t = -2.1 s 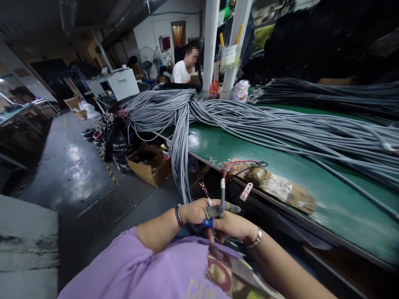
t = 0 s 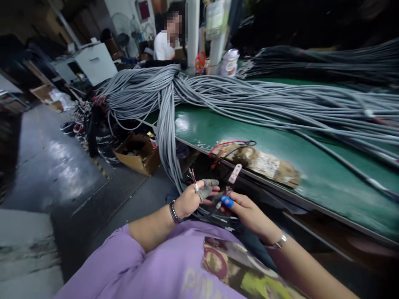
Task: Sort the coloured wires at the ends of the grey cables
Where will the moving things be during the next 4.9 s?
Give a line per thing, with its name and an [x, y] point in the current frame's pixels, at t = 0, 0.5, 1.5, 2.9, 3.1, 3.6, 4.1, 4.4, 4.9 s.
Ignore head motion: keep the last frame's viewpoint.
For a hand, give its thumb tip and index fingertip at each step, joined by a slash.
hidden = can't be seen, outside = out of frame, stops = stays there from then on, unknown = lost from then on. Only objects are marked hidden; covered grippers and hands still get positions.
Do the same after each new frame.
grey cable with coloured wire ends: [208, 199] [212, 203] [209, 194] [220, 190] [222, 187] [221, 191] [219, 197] [219, 192] [223, 191]
left hand: [215, 189]/[219, 185] [225, 206]/[216, 212] [219, 189]/[216, 198] [230, 188]/[224, 196] [235, 185]/[229, 192] [233, 191]/[228, 196] [232, 194]/[223, 203] [233, 188]/[226, 196] [235, 189]/[229, 196]
right hand: [223, 199]/[220, 207] [216, 194]/[220, 199] [221, 189]/[223, 195] [241, 172]/[230, 179] [243, 169]/[232, 180] [243, 163]/[228, 172] [246, 165]/[229, 172] [245, 166]/[228, 174] [242, 163]/[229, 170]

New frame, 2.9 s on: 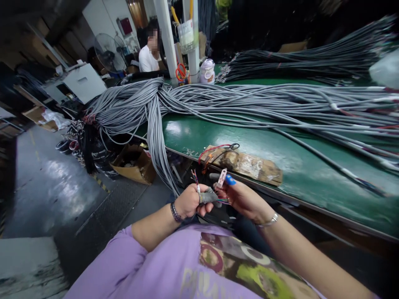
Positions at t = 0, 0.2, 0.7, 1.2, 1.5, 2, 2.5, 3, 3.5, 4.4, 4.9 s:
right hand: [227, 177]/[218, 184] [228, 174]/[221, 185] [228, 168]/[216, 177] [231, 169]/[217, 178] [230, 170]/[217, 180] [227, 168]/[217, 175] [226, 171]/[217, 177] [227, 174]/[222, 180] [232, 171]/[224, 180] [229, 171]/[216, 179] [236, 173]/[219, 181]

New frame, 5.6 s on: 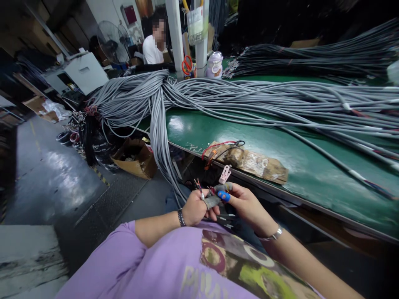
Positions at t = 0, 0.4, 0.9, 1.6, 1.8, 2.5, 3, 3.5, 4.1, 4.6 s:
grey cable with coloured wire ends: [211, 200] [212, 200] [212, 202] [215, 192] [215, 193] [213, 201] [208, 196] [211, 202] [206, 194] [208, 200]
left hand: [222, 197]/[218, 205] [223, 198]/[217, 207] [223, 198]/[216, 206] [225, 186]/[221, 195] [225, 187]/[220, 196] [224, 199]/[218, 207] [214, 191]/[212, 199] [224, 201]/[215, 208] [211, 190]/[208, 198] [217, 198]/[213, 203]
right hand: [219, 194]/[217, 193] [217, 192]/[215, 192] [227, 182]/[231, 188] unknown

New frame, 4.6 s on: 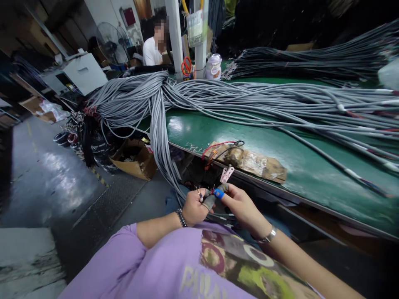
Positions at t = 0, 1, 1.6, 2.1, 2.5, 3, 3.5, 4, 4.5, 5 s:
grey cable with coloured wire ends: [209, 199] [214, 192] [216, 196] [212, 192] [215, 191] [212, 194] [215, 190] [212, 195] [214, 202] [213, 194]
left hand: [218, 198]/[213, 202] [223, 187]/[218, 194] [226, 190]/[220, 199] [222, 187]/[217, 195] [226, 188]/[220, 195] [220, 188]/[216, 198] [223, 183]/[220, 191] [219, 189]/[216, 199] [225, 200]/[219, 205] [222, 188]/[218, 196]
right hand: [213, 192]/[219, 195] [235, 166]/[222, 176] [236, 166]/[223, 177] [232, 169]/[226, 178] [233, 165]/[221, 175] [232, 167]/[223, 173] unknown

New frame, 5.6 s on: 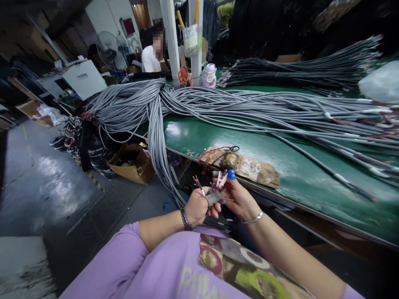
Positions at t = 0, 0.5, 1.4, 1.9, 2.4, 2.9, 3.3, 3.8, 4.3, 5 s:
left hand: [222, 193]/[218, 200] [216, 191]/[214, 198] [220, 188]/[216, 196] [221, 204]/[215, 210] [215, 194]/[211, 201] [219, 200]/[217, 207] [218, 199]/[215, 206] [213, 194]/[211, 202] [214, 196]/[214, 205] [223, 192]/[221, 200]
right hand: [230, 170]/[218, 179] [226, 173]/[218, 180] [226, 172]/[220, 178] [216, 197]/[219, 200] [220, 197]/[218, 199] [218, 191]/[218, 197] [213, 195]/[213, 197] [214, 193]/[218, 199] [221, 186]/[224, 192] unknown

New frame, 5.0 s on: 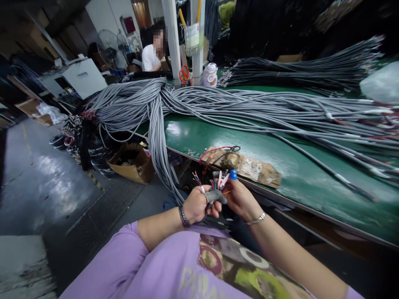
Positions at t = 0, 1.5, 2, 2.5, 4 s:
grey cable with coloured wire ends: [214, 196] [212, 197] [210, 194] [211, 196] [213, 206]
left hand: [224, 192]/[222, 199] [220, 191]/[220, 199] [217, 187]/[216, 194] [218, 192]/[217, 197] [217, 204]/[214, 211]

